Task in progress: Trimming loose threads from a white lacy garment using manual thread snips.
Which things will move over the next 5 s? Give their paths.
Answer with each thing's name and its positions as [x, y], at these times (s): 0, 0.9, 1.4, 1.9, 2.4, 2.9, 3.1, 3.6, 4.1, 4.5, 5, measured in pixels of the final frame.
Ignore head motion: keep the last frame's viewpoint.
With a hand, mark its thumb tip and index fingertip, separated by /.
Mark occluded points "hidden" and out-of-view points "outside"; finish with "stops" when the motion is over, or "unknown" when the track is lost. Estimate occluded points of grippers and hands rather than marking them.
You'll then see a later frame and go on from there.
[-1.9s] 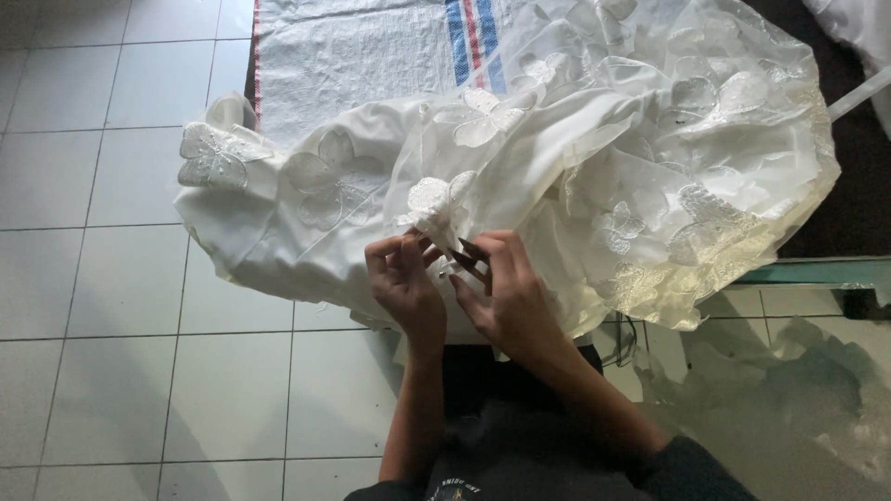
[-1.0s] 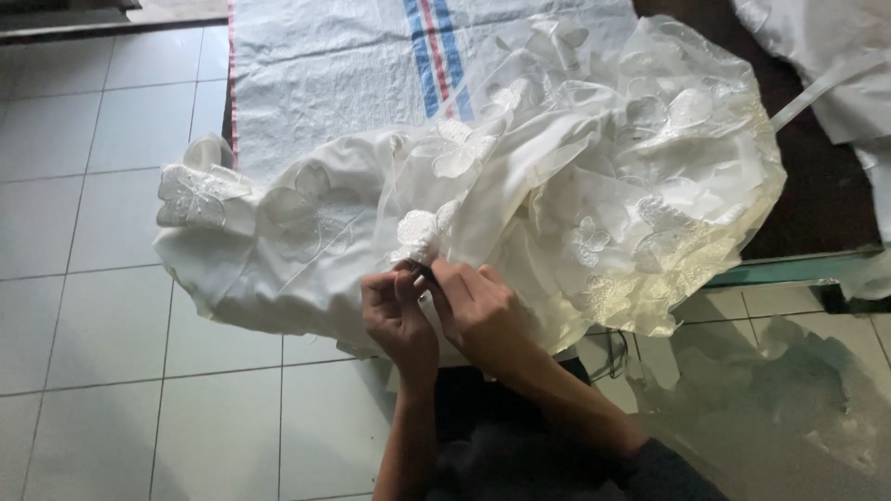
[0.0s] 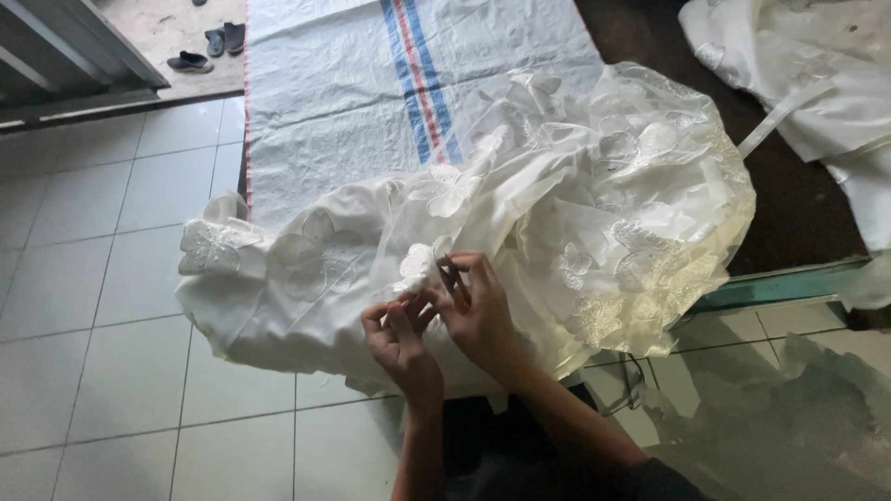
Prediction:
thread snips: [454, 283] [467, 268] [472, 274] [475, 275] [473, 279] [453, 300] [437, 305] [455, 291] [465, 273] [461, 282] [450, 292]
left hand: [392, 306]/[400, 306] [433, 290]/[390, 261] [432, 278]/[421, 274] [420, 286]/[416, 283] [424, 307]/[421, 307] [401, 289]/[408, 297] [406, 293]/[409, 298] [404, 300]/[407, 303] [295, 335]/[272, 336] [387, 297]/[374, 275] [350, 278]/[352, 274]
right hand: [428, 291]/[445, 269] [428, 280]/[446, 273] [434, 288]/[452, 280] [433, 287]/[453, 280] [437, 293]/[456, 285] [434, 310]/[452, 292] [437, 320]/[445, 301] [436, 297]/[451, 279] [427, 293]/[432, 285] [423, 303]/[429, 294] [423, 311]/[430, 305]

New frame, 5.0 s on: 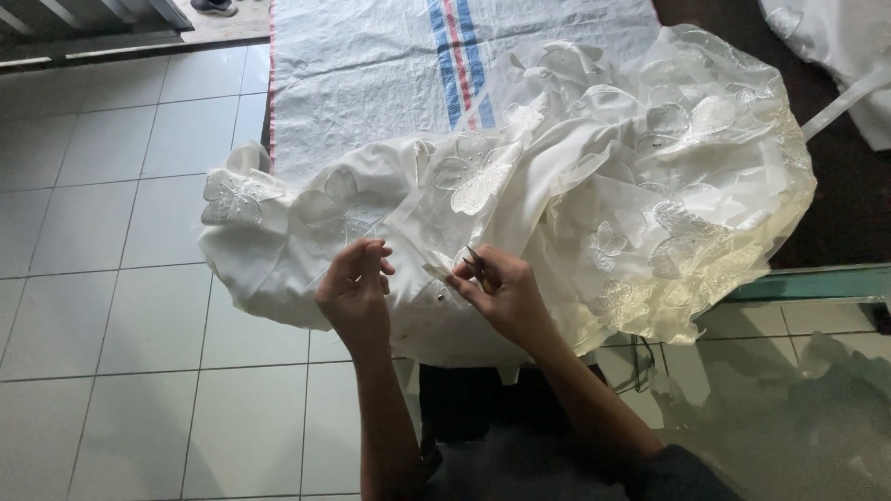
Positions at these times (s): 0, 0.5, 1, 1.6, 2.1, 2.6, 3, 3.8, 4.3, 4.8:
white lacy garment: [515, 209] [514, 209] [506, 208] [513, 208] [517, 210] [513, 212] [523, 210] [494, 221] [525, 220] [511, 213]
thread snips: [477, 266] [476, 269] [474, 281] [499, 284] [542, 240] [545, 238] [533, 246] [500, 255] [654, 283] [785, 283]
left hand: [376, 243]/[378, 239] [375, 276]/[369, 251] [450, 241]/[438, 223] [441, 235]/[438, 228] [499, 271]/[486, 251] [498, 254]/[493, 250] [491, 244]/[479, 230] [441, 270]/[436, 264] [490, 160]/[476, 174] unknown
right hand: [447, 283]/[456, 278] [447, 286]/[455, 278] [456, 283]/[450, 268] [470, 292]/[470, 273] [505, 244]/[510, 245] [506, 242]/[510, 241] [485, 256]/[490, 249] [459, 266]/[464, 256] [612, 272]/[614, 254] [758, 268]/[795, 270]

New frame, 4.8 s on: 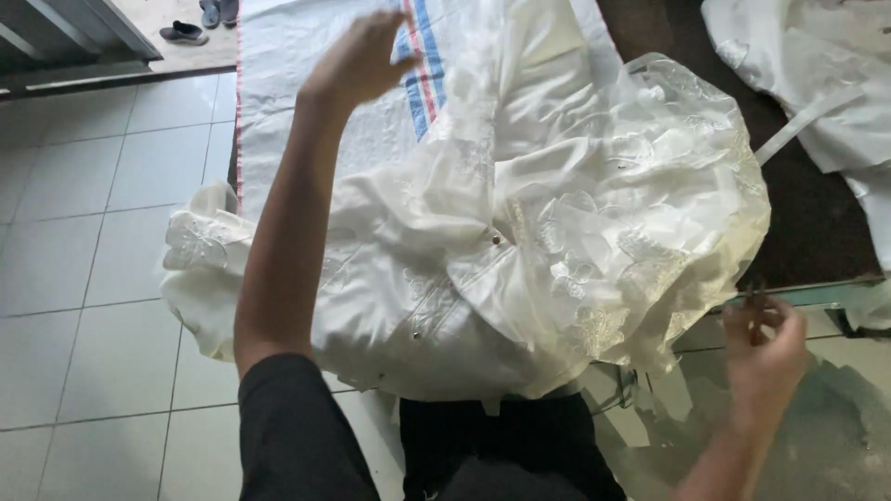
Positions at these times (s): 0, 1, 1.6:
white lacy garment: [483, 257] [464, 242] [454, 246]
thread snips: [756, 315] [774, 238] hidden
right hand: [729, 302]/[764, 302] [772, 284]/[806, 278] [767, 220]/[783, 241]

